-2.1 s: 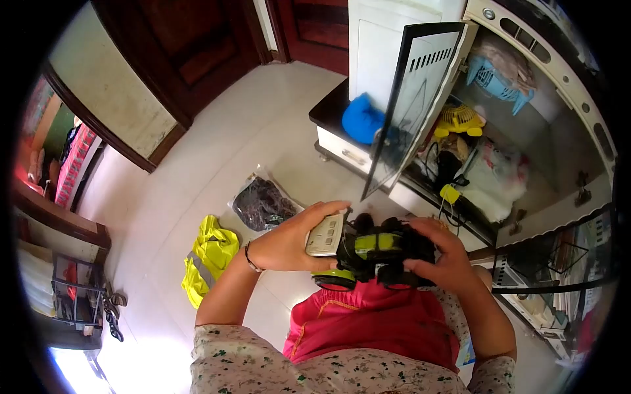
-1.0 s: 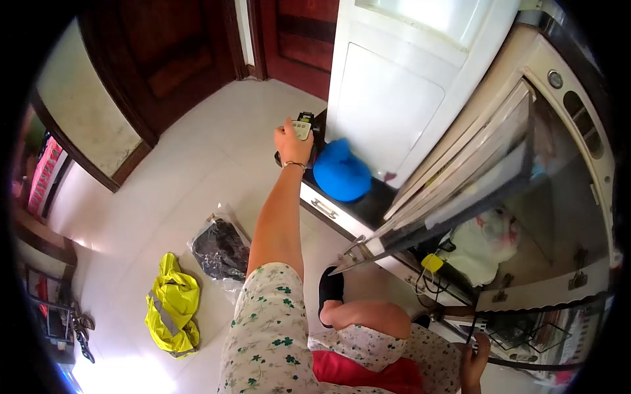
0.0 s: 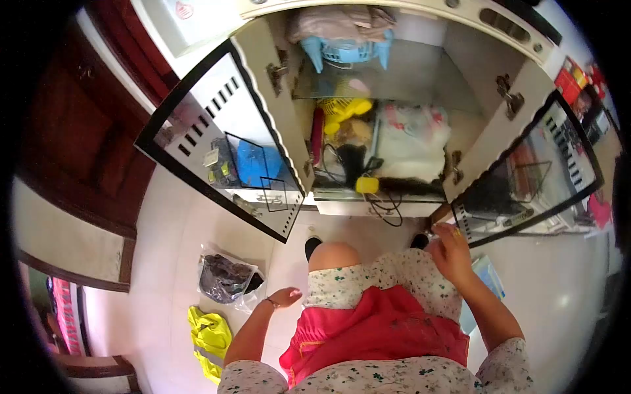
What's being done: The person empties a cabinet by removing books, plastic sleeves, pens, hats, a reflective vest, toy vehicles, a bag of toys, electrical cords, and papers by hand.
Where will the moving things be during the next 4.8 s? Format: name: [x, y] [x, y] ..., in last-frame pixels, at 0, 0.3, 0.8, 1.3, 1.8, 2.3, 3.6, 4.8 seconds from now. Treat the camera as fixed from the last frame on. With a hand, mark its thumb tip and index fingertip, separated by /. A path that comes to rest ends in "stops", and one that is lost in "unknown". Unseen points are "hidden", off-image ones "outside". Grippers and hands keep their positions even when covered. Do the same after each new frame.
black mask tangled with cords and yellow gadget: [358, 171] [358, 171] [358, 171] [356, 168] [355, 167] [359, 160] [376, 154] [352, 147]
left hand: [300, 296]/[299, 293] [308, 247]/[307, 242] [358, 187]/[338, 177] [358, 182]/[344, 176] [361, 187]/[343, 175] [353, 173]/[349, 167] [356, 173]/[353, 168] [355, 172]/[341, 169]
right hand: [437, 245]/[439, 230] [438, 247]/[440, 234] [446, 248]/[449, 234] [453, 246]/[455, 235] [448, 245]/[449, 233] [451, 245]/[453, 234] stops

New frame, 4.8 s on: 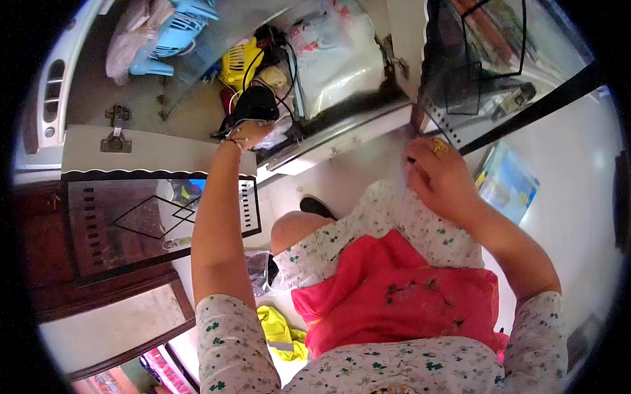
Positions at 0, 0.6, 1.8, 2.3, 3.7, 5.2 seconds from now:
black mask tangled with cords and yellow gadget: [256, 106] [270, 114] stops
white plastic bag with red print: [328, 41] [328, 41] [320, 41] [298, 47] [348, 160] [359, 320]
left hand: [275, 129]/[265, 132] [298, 112]/[307, 139] [356, 31]/[330, 25] [265, 77]/[270, 66] [349, 173]/[289, 153] outside
right hand: [418, 168]/[414, 154] [418, 169]/[414, 155] [430, 172]/[426, 162] [421, 175]/[419, 165] [325, 161]/[316, 152] [438, 347]/[411, 327]

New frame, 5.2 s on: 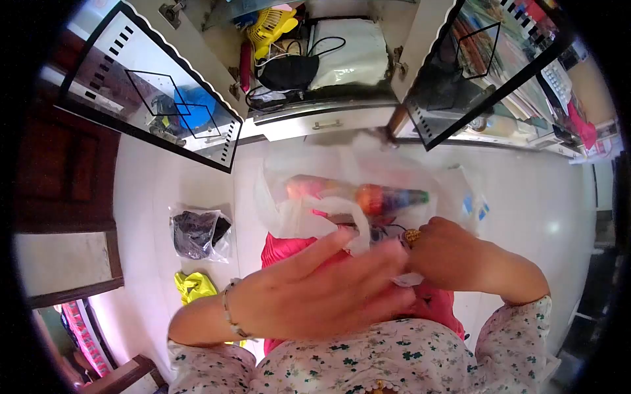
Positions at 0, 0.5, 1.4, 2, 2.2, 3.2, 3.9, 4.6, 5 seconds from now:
white plastic bag with red print: [365, 202] [347, 241] [318, 235] [302, 214] [300, 195] [325, 227] [355, 231] stops
colorful toy dartboard: [380, 199] [342, 234] [327, 212] [356, 207] [372, 197] [556, 108] [427, 80] [428, 60] [452, 61]
clear pack of colorful clay: [320, 189] [310, 199] [293, 213] [315, 211] [308, 199] [486, 131] [403, 108] [342, 114] [330, 113]
left hand: [355, 307]/[393, 291] [289, 313]/[289, 314] [278, 318]/[285, 309] [256, 267]/[256, 254] [245, 226]/[247, 207] [312, 309]/[324, 286] [332, 193]/[339, 170] [333, 186]/[308, 143] [319, 189]/[299, 152]
right hand: [418, 274]/[395, 246] [377, 232]/[364, 207] [365, 220]/[352, 180] [379, 222]/[376, 197] [385, 224]/[368, 169] [538, 174]/[480, 91] [454, 133]/[419, 107] [427, 103]/[413, 89] [451, 105]/[437, 87]

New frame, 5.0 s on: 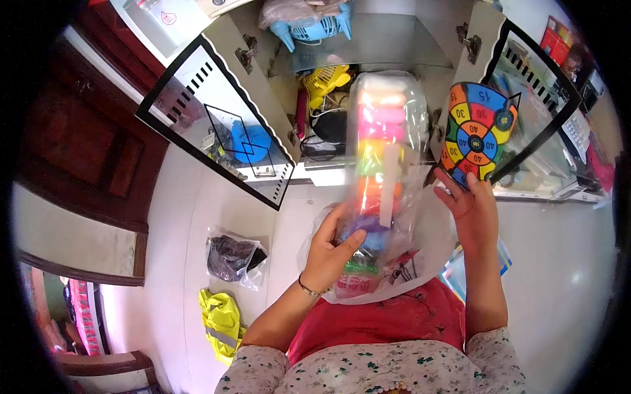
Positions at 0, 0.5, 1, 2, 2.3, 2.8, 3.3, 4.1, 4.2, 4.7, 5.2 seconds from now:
white plastic bag with red print: [392, 258] [392, 258] [392, 258] [392, 258] [392, 258] [392, 258] [392, 258] [333, 256] [336, 252] [342, 238] [373, 242]
colorful toy dartboard: [477, 136] [468, 141] [380, 191] [430, 165] [422, 221] [401, 231] [393, 215] [172, 234] [172, 225] [286, 213] [286, 213]
clear pack of colorful clay: [380, 175] [360, 167] [352, 138] [362, 174] [371, 164] [372, 161] [341, 149] [128, 242] [138, 235] [220, 215] [220, 215]
white paper receipt: hidden hidden hidden hidden hidden hidden hidden [356, 249] [362, 250] [360, 239] [372, 239]
left hand: [364, 236]/[350, 204] [360, 239]/[340, 190] [359, 233]/[340, 197] [352, 222]/[340, 190] [356, 223]/[345, 191] [366, 229]/[347, 193] [358, 220]/[334, 187] [168, 261]/[152, 258] [169, 250]/[158, 250] [243, 227]/[244, 224] [323, 269]/[318, 231]
right hand: [473, 174]/[464, 158] [462, 181]/[450, 163] [426, 213]/[424, 189] [458, 199]/[455, 180] [471, 198]/[453, 178] [427, 219]/[415, 211] [439, 185]/[424, 169] [377, 308]/[358, 276] [377, 308]/[358, 279] [364, 294]/[351, 271] [400, 235]/[388, 221]

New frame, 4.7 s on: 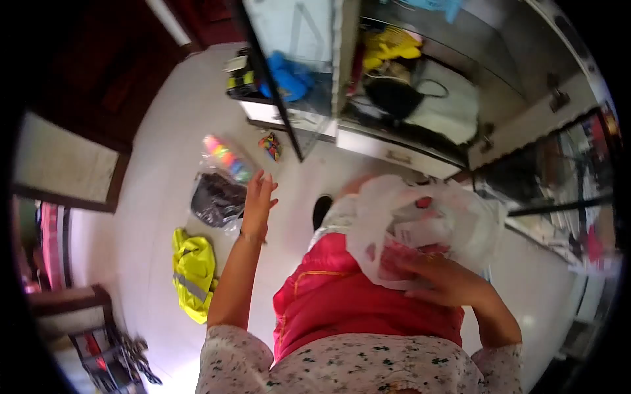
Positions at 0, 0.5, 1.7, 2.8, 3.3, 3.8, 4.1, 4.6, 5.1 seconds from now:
white plastic bag with red print: [419, 231] [436, 242] [441, 234] [444, 229] stops
white paper receipt: [422, 232] [428, 234] [446, 224] [428, 204] [426, 204] [427, 206] [414, 197] [425, 202] [433, 202]
left hand: [267, 177]/[263, 171] [376, 257]/[388, 213] [416, 226]/[415, 216] [421, 139]/[417, 134] [428, 133]/[423, 129] [430, 134]/[426, 129] unknown
right hand: [412, 293]/[402, 264] [445, 236]/[438, 218] [503, 225]/[502, 216] [446, 254]/[455, 254] [443, 255]/[452, 254] [440, 257]/[449, 255] [441, 258]/[449, 256] [438, 261]/[442, 255] [453, 224]/[448, 221]

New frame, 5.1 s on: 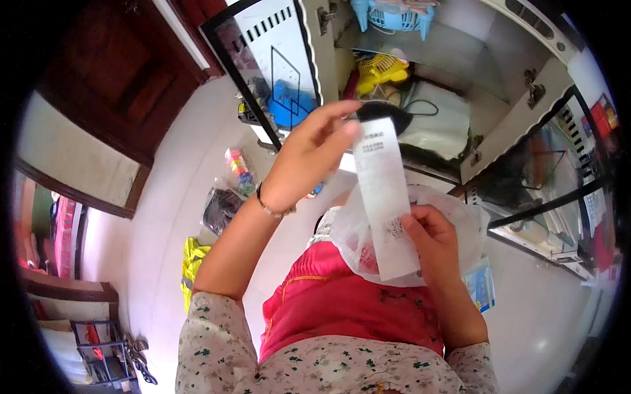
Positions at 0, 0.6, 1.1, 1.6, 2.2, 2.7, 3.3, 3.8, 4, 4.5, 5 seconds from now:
white plastic bag with red print: [419, 232] [419, 232] [419, 232] [419, 232] [404, 235] [355, 200] [270, 240] [281, 257] [282, 258] [283, 254] [285, 246]
white paper receipt: [385, 199] [397, 184] [397, 184] [395, 183] [398, 236] [351, 199] hidden hidden hidden hidden hidden
left hand: [358, 133]/[359, 116] [379, 213]/[381, 206] [380, 210]/[380, 209] [378, 210]/[380, 208] [351, 225]/[350, 197] [269, 207]/[276, 196] [241, 267]/[240, 262] [259, 278]/[246, 276] [261, 280]/[246, 276] [279, 276]/[264, 261] [261, 252]/[262, 245]
right hand: [406, 219]/[402, 217] [416, 213]/[413, 209] [414, 218]/[411, 215] [413, 218]/[409, 213] [437, 246]/[434, 235] [425, 218]/[442, 187] [395, 208]/[400, 178] [407, 210]/[410, 187] [412, 213]/[417, 192] [434, 222]/[437, 209] [436, 221]/[438, 208]

